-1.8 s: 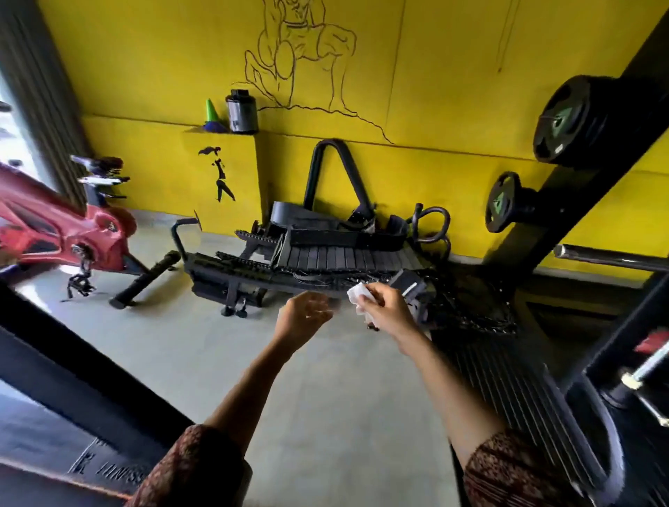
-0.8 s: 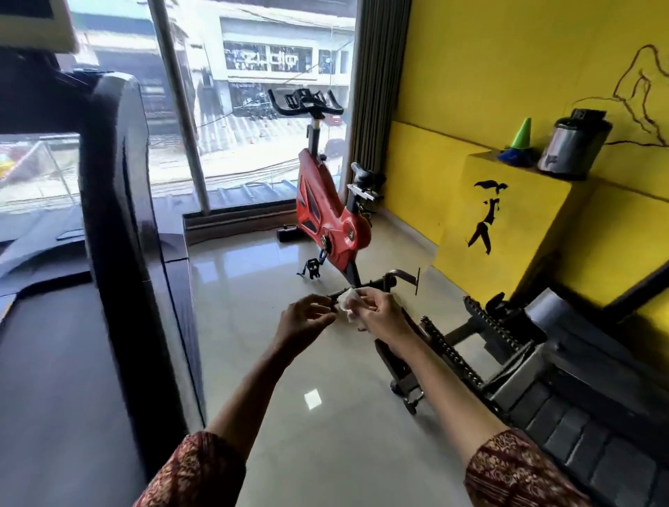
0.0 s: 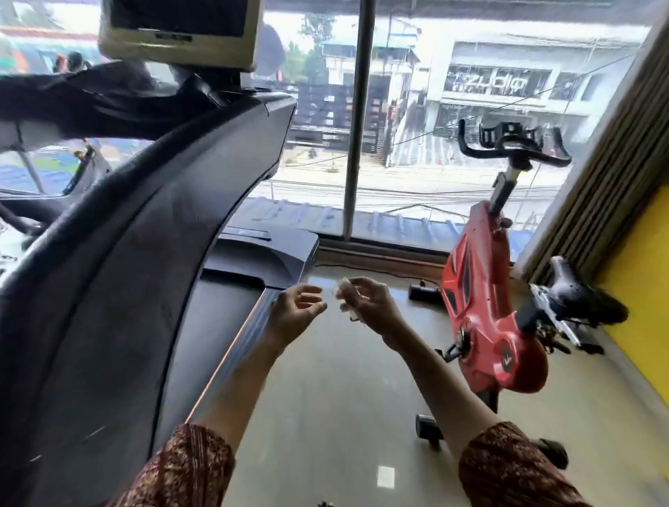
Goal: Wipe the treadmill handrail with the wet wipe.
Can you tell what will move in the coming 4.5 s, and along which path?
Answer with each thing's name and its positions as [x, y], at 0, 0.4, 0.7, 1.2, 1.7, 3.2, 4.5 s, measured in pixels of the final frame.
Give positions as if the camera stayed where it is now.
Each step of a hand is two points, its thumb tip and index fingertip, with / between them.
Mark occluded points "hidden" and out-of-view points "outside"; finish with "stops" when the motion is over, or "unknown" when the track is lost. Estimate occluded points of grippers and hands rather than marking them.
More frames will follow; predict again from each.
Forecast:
white wet wipe: [346, 292] [355, 201] [350, 172] [315, 121] [287, 96] [287, 96] [263, 98]
left hand: [323, 305]/[320, 294] [338, 211]/[336, 204] [340, 176]/[338, 169] [324, 123]/[318, 120] [287, 99]/[280, 95] [289, 94]/[280, 94] [262, 102]/[244, 99]
right hand: [343, 283]/[338, 290] [355, 196]/[351, 202] [346, 166]/[344, 167] [319, 115]/[316, 117] [291, 93]/[280, 92] [293, 100]/[281, 93] [273, 94]/[259, 100]

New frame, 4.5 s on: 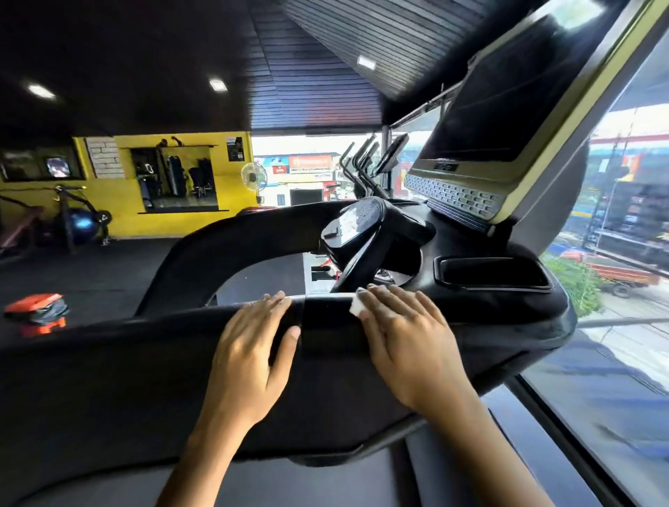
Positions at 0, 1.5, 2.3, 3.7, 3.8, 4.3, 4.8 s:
white wet wipe: [362, 304] [433, 322] [255, 300] [237, 333] [232, 338] [243, 336] [163, 324]
left hand: [293, 322]/[285, 299] [395, 340]/[383, 302] [193, 326]/[194, 304] [153, 342]/[159, 313] [153, 342]/[159, 313] [151, 346]/[155, 312] [51, 354]/[70, 325]
right hand: [378, 307]/[375, 301] [429, 341]/[431, 304] [235, 304]/[247, 316] [227, 358]/[239, 324] [237, 360]/[244, 327] [226, 351]/[240, 318] [153, 329]/[173, 313]

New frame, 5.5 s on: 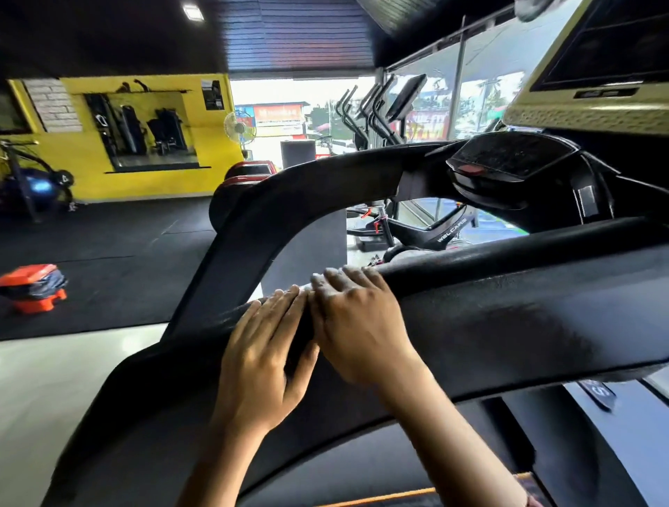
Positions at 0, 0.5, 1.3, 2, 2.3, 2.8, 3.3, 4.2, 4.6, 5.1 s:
white wet wipe: [319, 284] [340, 315] [456, 289] [448, 289] [352, 309] [224, 349] [219, 320] [307, 300] [335, 278] [246, 320]
left hand: [312, 331]/[300, 292] [302, 333]/[292, 296] [397, 309]/[381, 274] [348, 332]/[338, 294] [254, 357]/[242, 319] [133, 392]/[136, 352] [140, 385]/[147, 346] [275, 322]/[273, 294] [280, 319]/[276, 292] [233, 340]/[233, 307]
right hand: [319, 297]/[326, 290] [356, 330]/[348, 291] [462, 315]/[464, 275] [436, 314]/[445, 274] [330, 336]/[332, 296] [214, 369]/[218, 332] [202, 336]/[220, 315] [311, 307]/[319, 281] [326, 293]/[337, 271] [259, 329]/[269, 299]

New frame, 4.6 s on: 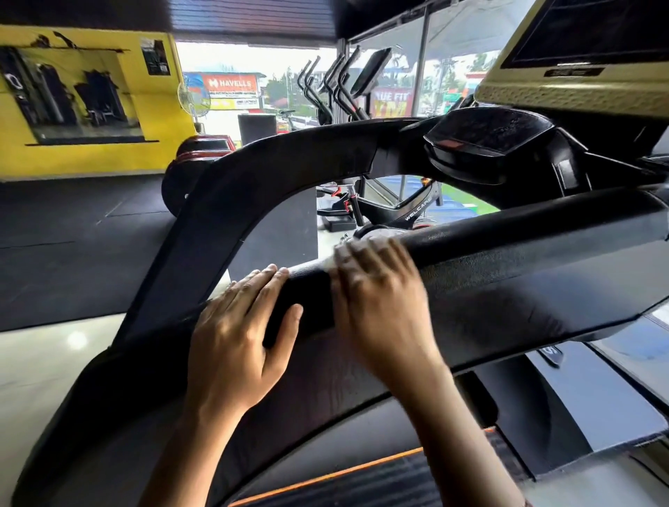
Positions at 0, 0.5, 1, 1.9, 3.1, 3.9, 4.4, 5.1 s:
white wet wipe: [345, 254] [250, 303] [131, 341] [35, 456] [98, 412] [144, 397] [231, 325] [302, 295]
left hand: [289, 300]/[279, 271] [237, 326]/[230, 290] [55, 418]/[78, 377] outside/[37, 466] outside/[31, 455] [78, 446]/[68, 393] [119, 396]/[107, 351] [242, 341]/[236, 300]
right hand: [338, 270]/[345, 246] [267, 312]/[273, 279] [129, 346]/[159, 321] [29, 502]/[30, 462] [67, 450]/[77, 409] [150, 410]/[135, 373] [222, 350]/[242, 305] [325, 299]/[326, 263]

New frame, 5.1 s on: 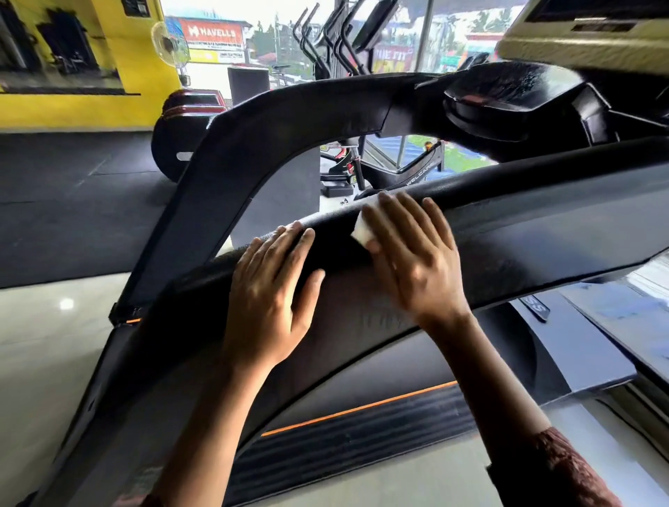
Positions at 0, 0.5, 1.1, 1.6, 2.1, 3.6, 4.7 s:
white wet wipe: [368, 226] [502, 195] [551, 177] [636, 161] outside outside [589, 260]
left hand: [318, 263]/[308, 229] [420, 232]/[407, 200] [542, 185]/[518, 163] [639, 169]/[613, 149] outside [660, 245]/outside [569, 274]/[594, 238]
right hand: [393, 228]/[391, 196] [512, 205]/[514, 171] [562, 184]/[556, 159] [668, 168]/[651, 145] outside outside [581, 273]/[585, 247]

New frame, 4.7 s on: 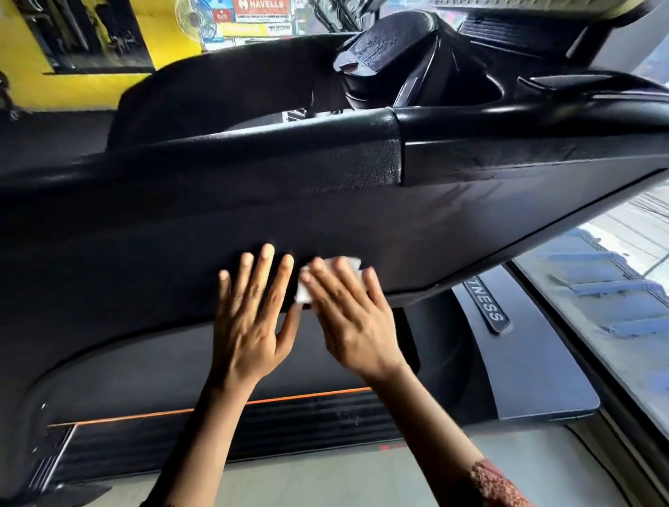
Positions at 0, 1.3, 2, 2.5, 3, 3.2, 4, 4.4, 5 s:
white wet wipe: [326, 279] [575, 191] [491, 215] [615, 185] [528, 179] [493, 172] [372, 223] [278, 234] [343, 253]
left hand: [297, 294]/[284, 252] [436, 242]/[443, 190] [405, 255]/[409, 203] [443, 248]/[447, 194] [437, 236]/[436, 177] [430, 233]/[428, 176] [304, 264]/[281, 212] [247, 291]/[225, 241] [241, 297]/[206, 253]
right hand: [322, 295]/[310, 261] [574, 206]/[607, 168] [478, 233]/[493, 192] [616, 201]/[662, 168] [538, 192]/[560, 148] [508, 181]/[517, 132] [368, 238]/[375, 203] [272, 261]/[271, 217] [321, 271]/[326, 233]

